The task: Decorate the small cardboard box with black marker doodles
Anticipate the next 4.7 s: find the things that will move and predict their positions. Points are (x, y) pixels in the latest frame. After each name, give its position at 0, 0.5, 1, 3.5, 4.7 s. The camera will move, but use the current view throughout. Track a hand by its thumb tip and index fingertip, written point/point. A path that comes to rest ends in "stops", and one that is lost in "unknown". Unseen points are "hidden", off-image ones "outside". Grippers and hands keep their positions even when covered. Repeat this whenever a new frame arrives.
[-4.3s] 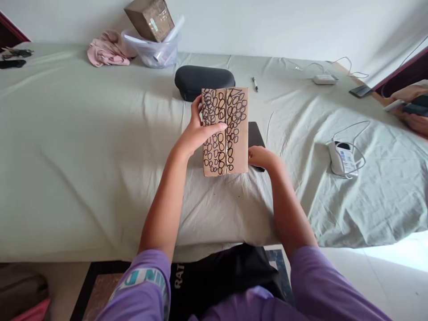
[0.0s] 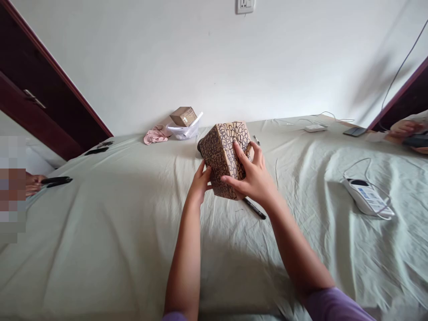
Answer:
small cardboard box with doodles: (226, 159) (222, 165) (214, 177) (230, 187) (229, 192)
black marker: (253, 208) (253, 208) (260, 201) (270, 201) (268, 193)
left hand: (214, 161)/(208, 157) (217, 167)/(202, 154) (209, 186)/(196, 167) (219, 195)/(214, 172) (216, 198)/(218, 175)
right hand: (220, 178)/(233, 142) (233, 176)/(236, 156) (249, 196)/(248, 195) (268, 199)/(264, 189) (270, 183)/(261, 189)

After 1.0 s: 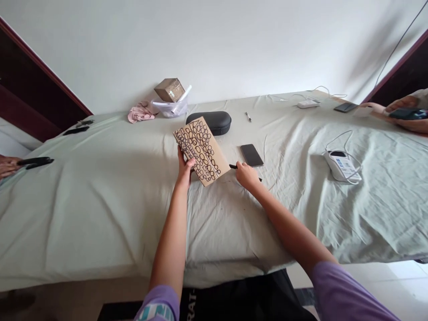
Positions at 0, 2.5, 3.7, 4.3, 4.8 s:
small cardboard box with doodles: (201, 151) (216, 159) (215, 164) stops
black marker: (246, 173) (255, 172) (252, 164) (257, 172) (250, 165)
left hand: (196, 158)/(183, 141) (204, 166)/(201, 146) (202, 168)/(205, 148) stops
right hand: (237, 170)/(236, 169) (254, 171)/(251, 162) (256, 155)/(248, 162) (254, 156)/(254, 168) (244, 159)/(250, 169)

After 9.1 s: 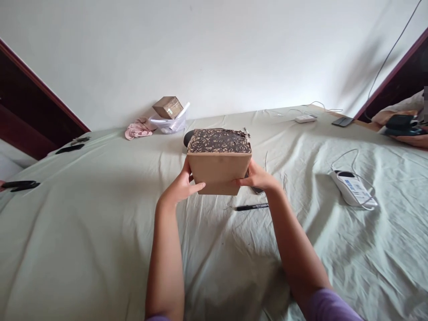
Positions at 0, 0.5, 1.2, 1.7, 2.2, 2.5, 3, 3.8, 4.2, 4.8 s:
small cardboard box with doodles: (219, 160) (213, 167) (222, 161) (228, 173) (228, 176) (228, 177) (231, 179) (227, 177) stops
black marker: (253, 207) (253, 207) (253, 207) (253, 207) (253, 207) (253, 207) (258, 213) (283, 221) (269, 171) (256, 161)
left hand: (207, 182)/(193, 147) (215, 168)/(179, 137) (212, 180)/(195, 139) (203, 155)/(203, 149) unknown

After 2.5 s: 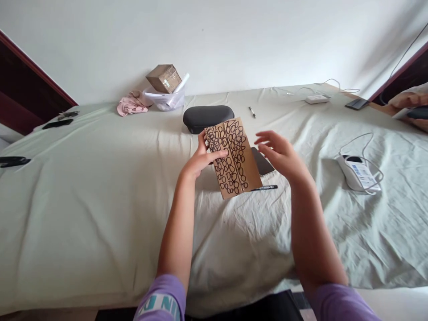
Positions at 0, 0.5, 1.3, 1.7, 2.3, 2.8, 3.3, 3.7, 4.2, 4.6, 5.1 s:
black marker: (265, 188) (260, 196) (285, 207) (272, 162) (255, 146) (266, 147) (282, 163) (276, 171) (275, 181) (271, 189) (262, 192)
left hand: (228, 151)/(212, 131) (232, 158)/(219, 126) (227, 156)/(214, 127) stops
right hand: (254, 149)/(249, 141) (258, 195)/(255, 194) (286, 204)/(276, 182) (275, 124)/(278, 123) (255, 132)/(259, 141) (265, 124)/(265, 133) (277, 167)/(273, 150) (269, 165)/(267, 157) (274, 175)/(271, 166) (272, 192)/(264, 190) (260, 195)/(251, 192)

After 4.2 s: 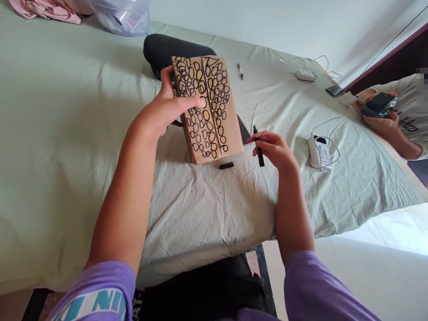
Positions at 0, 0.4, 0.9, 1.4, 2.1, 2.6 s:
black marker: (258, 147) (249, 159) (240, 161) (246, 156) (262, 145) (259, 149)
black marker cap: (227, 166) (227, 166) (225, 164) (237, 156) (267, 136) (263, 143)
right hand: (255, 144)/(253, 135) (247, 164)/(239, 161) (235, 166)/(226, 162) unknown

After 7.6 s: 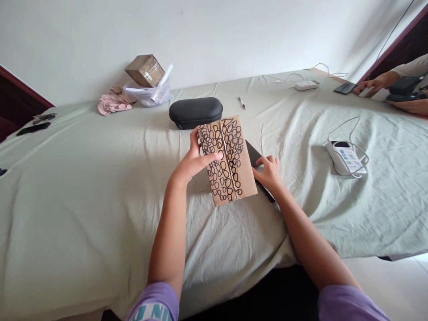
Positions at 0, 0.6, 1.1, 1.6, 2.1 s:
small cardboard box with doodles: (227, 160) (226, 159) (225, 158) (216, 158) (215, 156)
black marker: (265, 192) (261, 178) (266, 176) (262, 185) (262, 185)
black marker cap: hidden hidden (254, 171) (247, 183) (247, 183)
right hand: (251, 169)/(256, 166) (252, 168)/(252, 172) (249, 171)/(247, 168) (234, 191)/(252, 155) (236, 188)/(237, 157)

